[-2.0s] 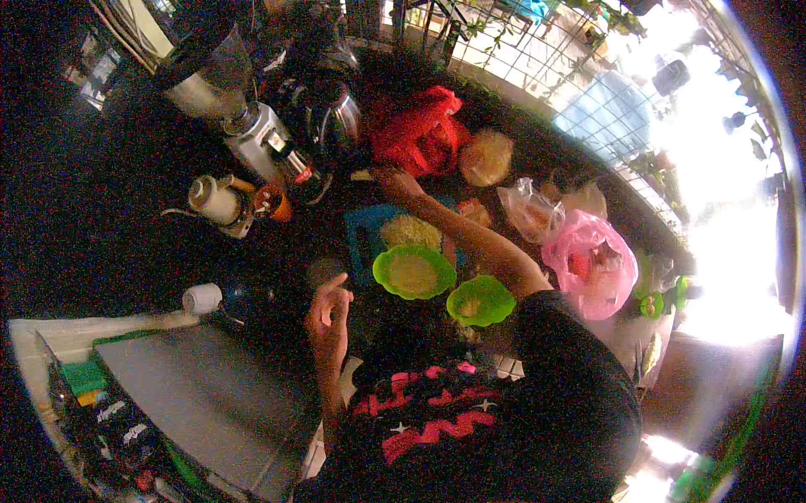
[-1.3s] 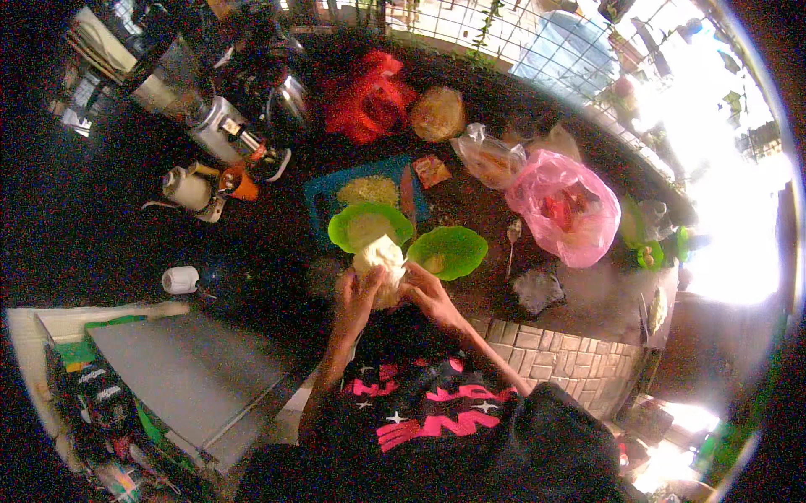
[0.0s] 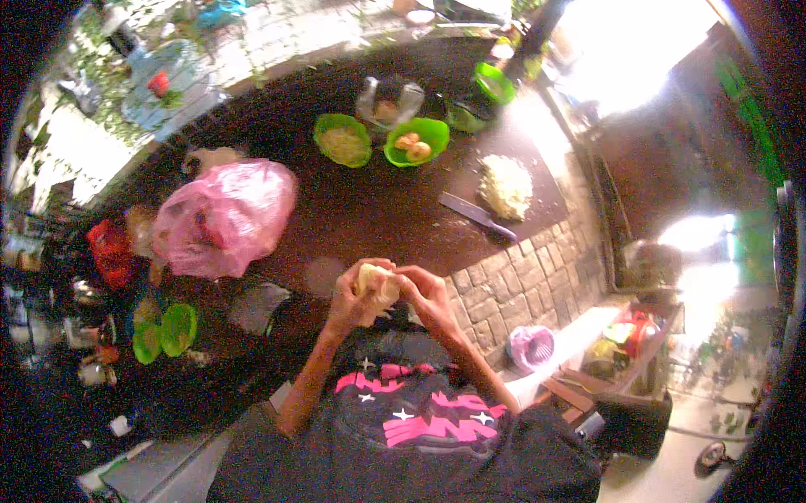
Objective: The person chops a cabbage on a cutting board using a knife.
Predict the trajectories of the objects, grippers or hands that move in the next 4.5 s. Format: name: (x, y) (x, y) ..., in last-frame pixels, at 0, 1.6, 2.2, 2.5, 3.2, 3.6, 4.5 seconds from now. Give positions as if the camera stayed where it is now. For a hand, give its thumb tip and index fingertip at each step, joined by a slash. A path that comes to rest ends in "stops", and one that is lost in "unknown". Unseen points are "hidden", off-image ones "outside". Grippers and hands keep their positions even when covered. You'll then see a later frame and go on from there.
pale cabbage wedge: (377, 285) (605, 241) (595, 260) (558, 228) (522, 258) (537, 227) (460, 198)
purple kitchen knife: (479, 216) (479, 216) (479, 216) (479, 216) (473, 218) (483, 231) (541, 220)
left hand: (384, 278)/(386, 266) (615, 245)/(626, 204) (604, 260)/(619, 239) (566, 229)/(559, 208) (523, 242)/(509, 230) (538, 216)/(526, 198) (465, 206)/(464, 198)
right hand: (401, 281)/(395, 276) (606, 247)/(608, 231) (595, 251)/(600, 245) (548, 260)/(547, 256) (480, 242)/(474, 227) (486, 248)/(488, 238) (553, 242)/(541, 254)

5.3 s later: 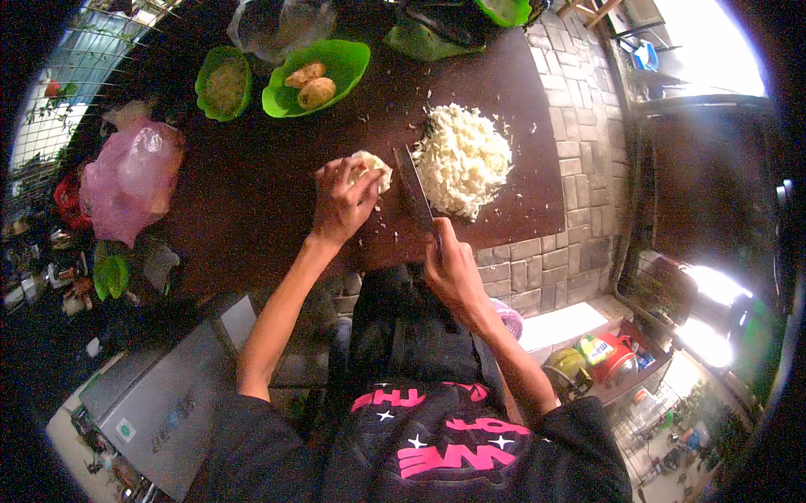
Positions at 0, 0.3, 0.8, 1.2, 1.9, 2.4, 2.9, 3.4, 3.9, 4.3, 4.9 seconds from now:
pale cabbage wedge: (369, 172) (370, 182) (373, 185) (364, 191) (358, 190) (360, 193) (355, 187) stops
purple kitchen knife: (419, 201) (397, 200) (393, 198) (391, 209) (385, 213) (381, 211) (379, 199) (393, 191) (383, 210) (388, 206) (388, 198)
left hand: (377, 183)/(381, 171) (372, 194)/(380, 180) (375, 196)/(377, 185) (366, 216)/(375, 194) (361, 216)/(368, 196) (360, 215)/(369, 193) (352, 211)/(361, 189) (357, 208)/(372, 181) (354, 217)/(365, 196) stops
right hand: (427, 249)/(436, 223) (407, 249)/(422, 220) (396, 248)/(406, 252) (383, 263)/(396, 265) (374, 269)/(383, 267) (367, 261)/(383, 262) (364, 252)/(383, 246) (375, 245)/(387, 246) (380, 274)/(389, 270) (385, 276)/(395, 268) (391, 266)/(404, 250)

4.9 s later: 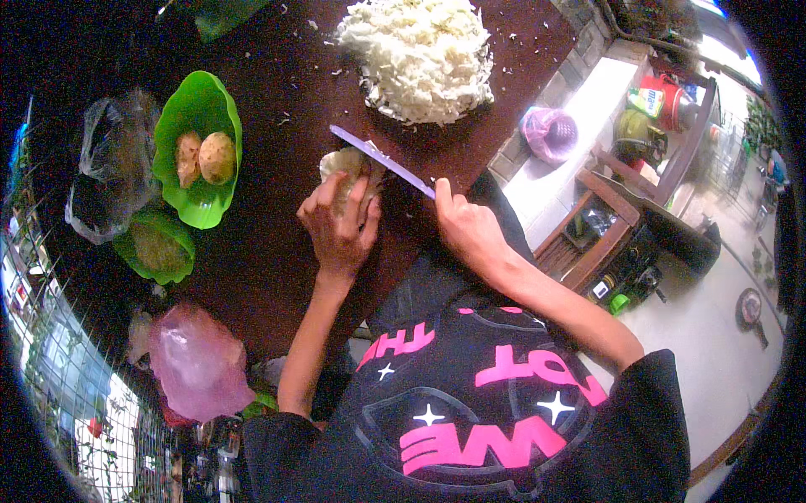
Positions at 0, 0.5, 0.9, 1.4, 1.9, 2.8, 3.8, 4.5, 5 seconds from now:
purple kitchen knife: (388, 165) (388, 168) (381, 166) (378, 161) (375, 156) (369, 160) (365, 156) (366, 157) (364, 150)
right hand: (446, 205)/(442, 180) (450, 218)/(444, 189) (441, 209)/(440, 192) (438, 207)/(438, 186) (439, 202)/(437, 184) (428, 206)/(427, 182) (424, 198)/(427, 183) (426, 207)/(426, 182) (425, 202)/(425, 168)

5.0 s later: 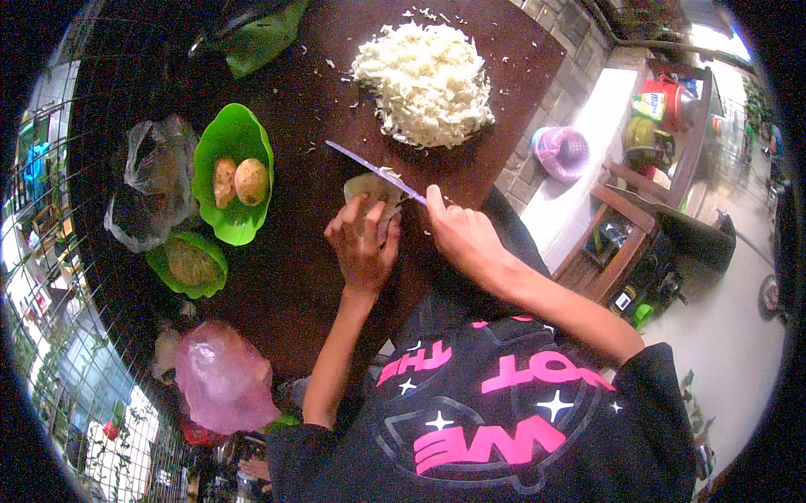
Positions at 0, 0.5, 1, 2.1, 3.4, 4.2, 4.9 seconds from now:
purple kitchen knife: (382, 175) (387, 185) (377, 177) (394, 189) (388, 185) (389, 184) (397, 189)
right hand: (440, 220)/(438, 189) (447, 223)/(446, 203) (437, 208)/(436, 198) (452, 227)/(450, 208) (448, 224)/(444, 193) (444, 219)/(440, 195) (453, 233)/(449, 205)

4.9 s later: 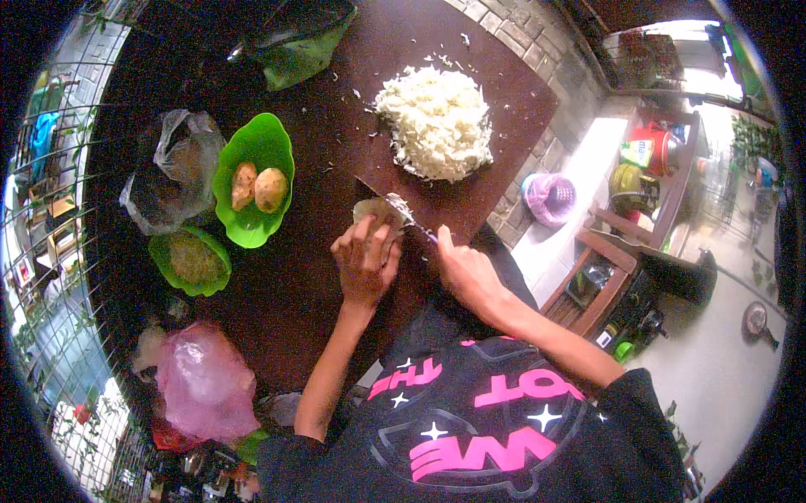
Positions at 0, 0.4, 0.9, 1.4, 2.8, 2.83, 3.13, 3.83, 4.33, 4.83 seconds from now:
purple kitchen knife: (401, 213) (405, 209) (403, 211) (400, 212) (387, 201) stops
right hand: (449, 257)/(447, 231) (449, 253)/(449, 224) (446, 255)/(446, 231) (444, 253)/(444, 238) (434, 245)/(434, 234) (434, 246)/(435, 234) (435, 250)/(433, 227) (429, 245)/(429, 222) (432, 249)/(432, 230) (431, 248)/(431, 230)

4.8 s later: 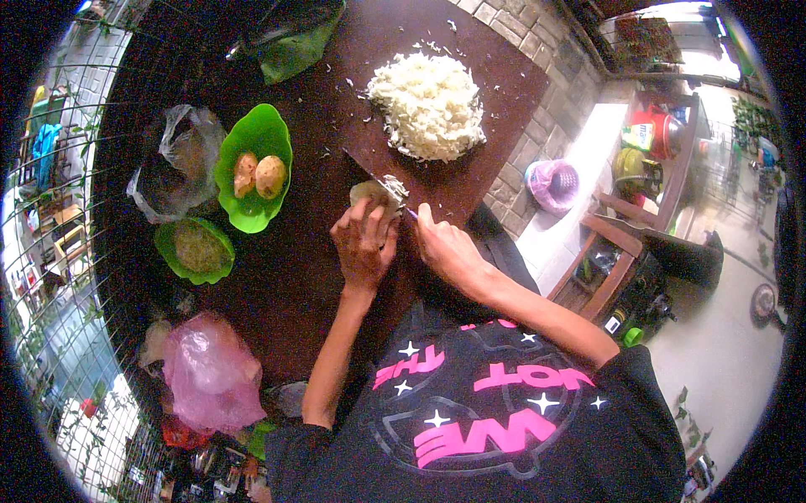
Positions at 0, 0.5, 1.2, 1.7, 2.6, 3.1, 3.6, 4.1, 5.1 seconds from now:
purple kitchen knife: (383, 187) (379, 186) (396, 167) (389, 188) (380, 189) (378, 190) (372, 186) (379, 190) (371, 188)
left hand: (389, 225)/(380, 208) (390, 221)/(378, 206) (382, 213)/(374, 191) (384, 215)/(374, 196) (381, 220)/(373, 203) stops
right hand: (429, 232)/(428, 215) (426, 230)/(426, 217) (431, 213)/(439, 205) (421, 231)/(431, 224) (422, 239)/(423, 220) (426, 235)/(425, 219) (418, 232)/(419, 216) (421, 237)/(422, 226) (416, 230)/(417, 215)

